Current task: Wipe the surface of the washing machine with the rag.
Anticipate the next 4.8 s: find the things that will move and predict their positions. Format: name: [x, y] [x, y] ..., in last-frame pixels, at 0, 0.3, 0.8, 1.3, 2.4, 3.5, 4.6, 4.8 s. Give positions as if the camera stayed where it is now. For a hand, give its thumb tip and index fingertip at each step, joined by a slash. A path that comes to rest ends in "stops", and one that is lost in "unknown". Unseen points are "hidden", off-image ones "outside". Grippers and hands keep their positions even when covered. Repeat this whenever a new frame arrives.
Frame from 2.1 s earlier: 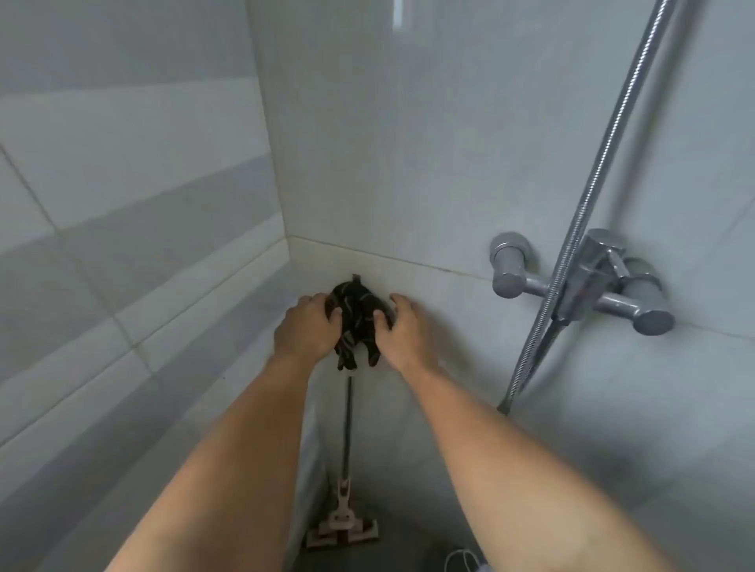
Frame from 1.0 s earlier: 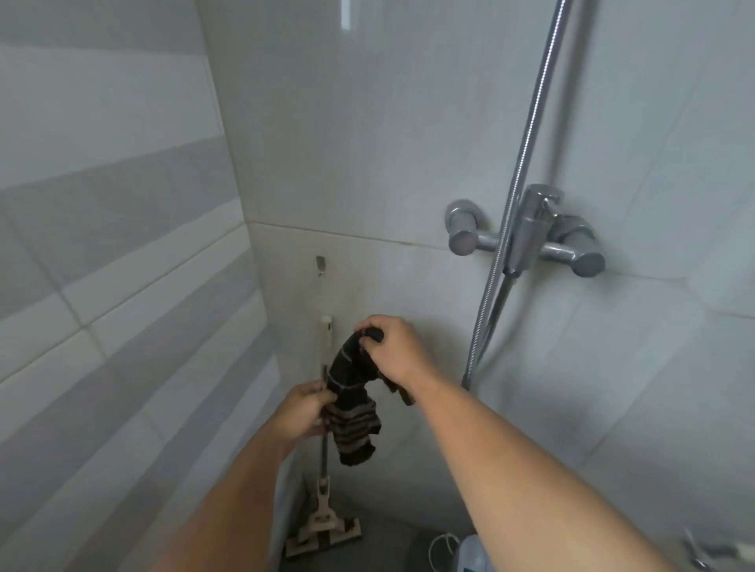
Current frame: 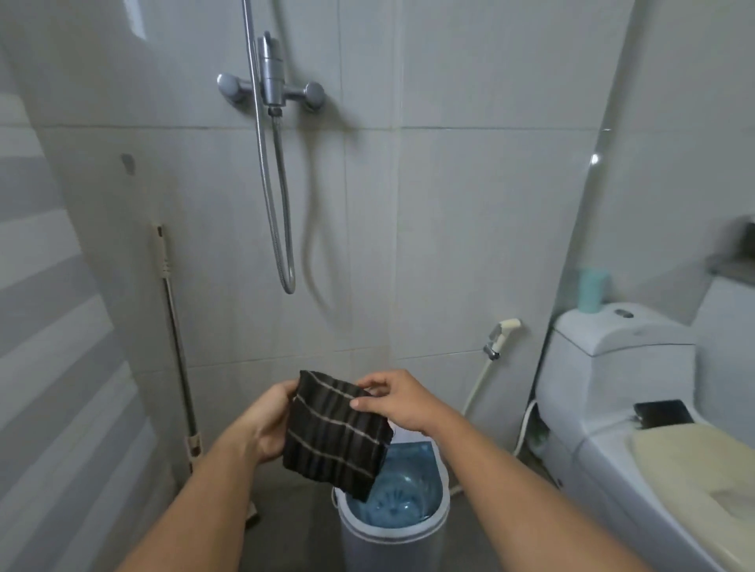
dark striped rag: [335, 433] [375, 422] [397, 417] [394, 423] [406, 447] [348, 414] [353, 422] [355, 426]
left hand: [310, 381]/[334, 396] [357, 412]/[343, 373] [372, 402]/[355, 370] [378, 394]/[384, 391] [349, 423]/[368, 427] [332, 477]/[341, 470] [335, 486]/[341, 471] [336, 486]/[341, 473]
right hand: [351, 407]/[352, 392] [381, 385]/[374, 373] [393, 405]/[395, 409] [390, 389]/[384, 379] [412, 419]/[393, 428] [350, 421]/[350, 408] [355, 431]/[356, 418] [361, 436]/[363, 417]

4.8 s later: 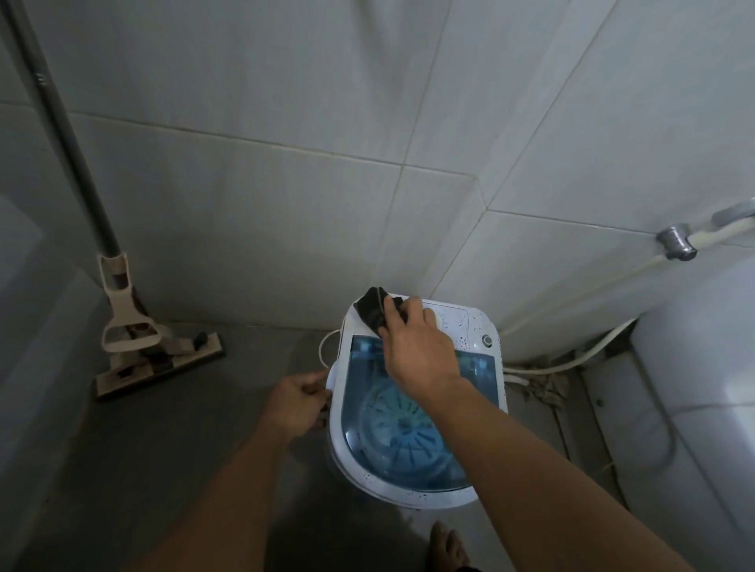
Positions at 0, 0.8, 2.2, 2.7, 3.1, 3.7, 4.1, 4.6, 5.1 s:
dark striped rag: [376, 309] [349, 313] [399, 303] [404, 309] [409, 274] [394, 280] [376, 282] [344, 281] [311, 326]
right hand: [385, 329]/[393, 296] [370, 341]/[356, 305] [406, 328]/[402, 302] [414, 349]/[410, 314] [418, 305]/[418, 283] [405, 312]/[400, 274] [391, 316]/[378, 277] [358, 313]/[345, 276] [330, 350]/[311, 315]

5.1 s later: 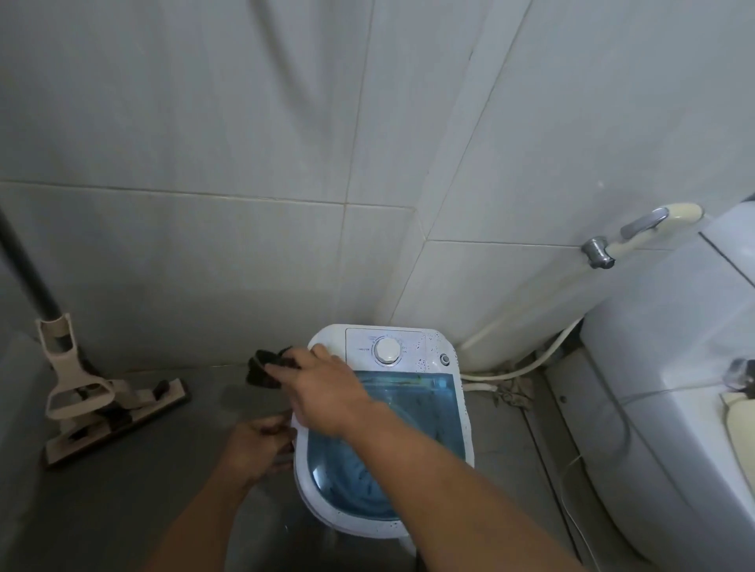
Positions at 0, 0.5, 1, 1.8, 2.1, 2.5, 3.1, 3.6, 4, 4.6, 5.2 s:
dark striped rag: [270, 368] [420, 354] [426, 349] [442, 336] [428, 344] [417, 343] [411, 328] [383, 320] [478, 344] [483, 423] [476, 429]
left hand: [297, 436]/[304, 421] [298, 435]/[305, 416] [301, 434]/[306, 410] [300, 434]/[307, 406] [301, 434]/[308, 406] stops
right hand: [292, 389]/[269, 357] [423, 382]/[415, 356] [430, 380]/[421, 349] [450, 357]/[443, 333] [441, 363]/[429, 342] [431, 381]/[410, 343] [432, 347]/[408, 325] [401, 337]/[384, 317] [486, 358]/[483, 337] [491, 429]/[487, 407] [470, 455]/[476, 423]

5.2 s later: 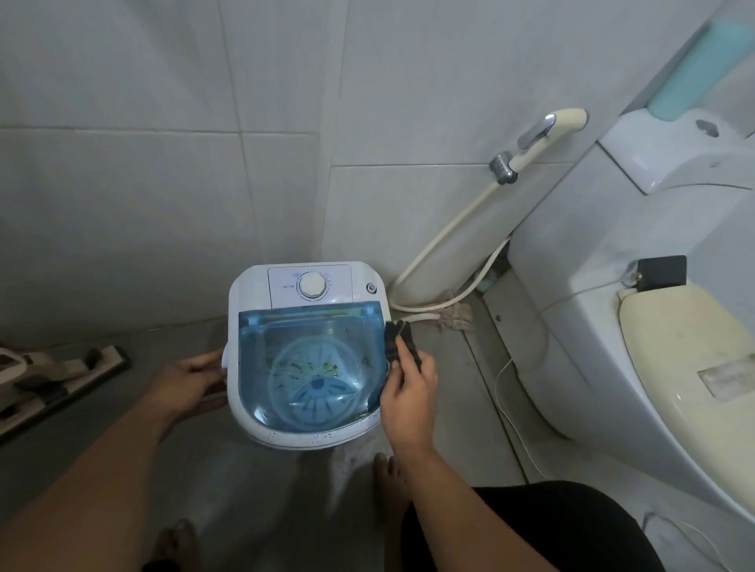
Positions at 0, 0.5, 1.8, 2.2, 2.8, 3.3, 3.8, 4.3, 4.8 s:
dark striped rag: [399, 344] [406, 369] [356, 409] [334, 422] [225, 413] [218, 314] [227, 360] [231, 361] [349, 318]
right hand: [394, 367]/[399, 339] [408, 386]/[413, 360] [353, 432]/[354, 405] [336, 448]/[332, 419] [228, 441]/[220, 414] [220, 326]/[225, 319] [219, 359]/[207, 348] [251, 384]/[229, 364] [347, 329]/[354, 303]

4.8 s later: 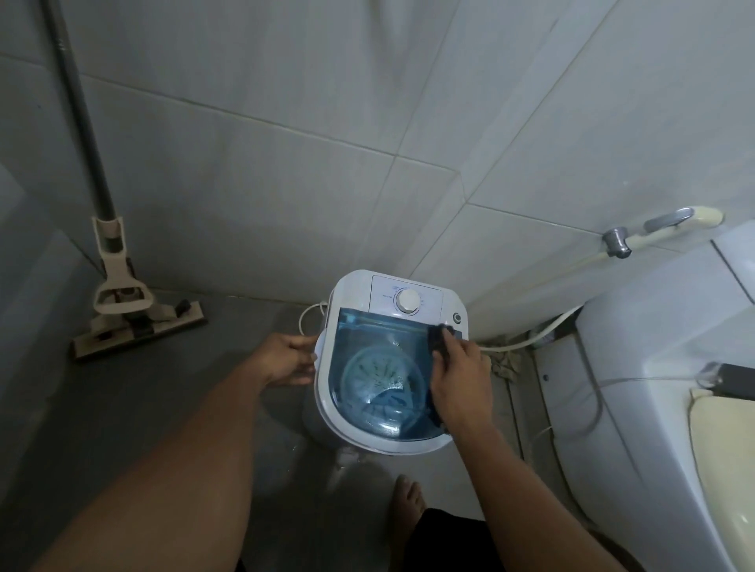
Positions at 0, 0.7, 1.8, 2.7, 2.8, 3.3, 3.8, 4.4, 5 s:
dark striped rag: [440, 342] [397, 348] [458, 326] [379, 304] [365, 306] [365, 409] [402, 418] [337, 346] [352, 267]
right hand: [437, 351]/[446, 329] [394, 369]/[411, 335] [459, 337]/[465, 315] [383, 314]/[390, 297] [366, 322]/[374, 302] [377, 419]/[370, 393] [399, 440]/[404, 411] [348, 366]/[345, 338] [360, 289]/[360, 269]

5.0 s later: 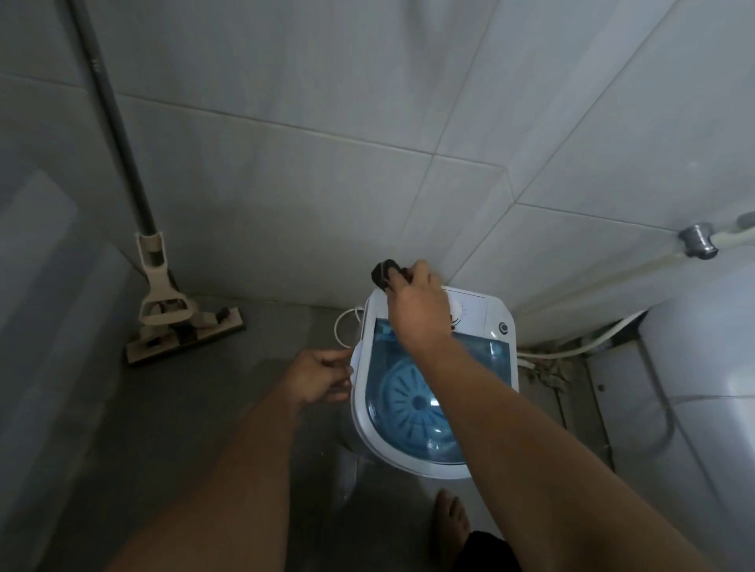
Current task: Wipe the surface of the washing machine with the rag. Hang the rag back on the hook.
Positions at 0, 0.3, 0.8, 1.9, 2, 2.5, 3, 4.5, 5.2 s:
dark striped rag: [388, 275] [368, 338] [389, 282] [408, 513] [439, 470] [463, 444] [468, 363] [392, 276] [385, 450]
left hand: [353, 371]/[358, 354] [350, 373]/[356, 359] [353, 371]/[358, 355] [353, 372]/[355, 355] [353, 374]/[356, 356] [355, 373]/[359, 357] [354, 374]/[359, 356] [362, 376]/[371, 359] [336, 389]/[343, 374]
right hand: [398, 299]/[397, 277] [383, 360]/[372, 331] [400, 289]/[397, 277] [419, 540]/[404, 503] [451, 490]/[443, 457] [453, 468]/[461, 436] [473, 385]/[479, 358] [403, 304]/[397, 277] [393, 467]/[375, 441]

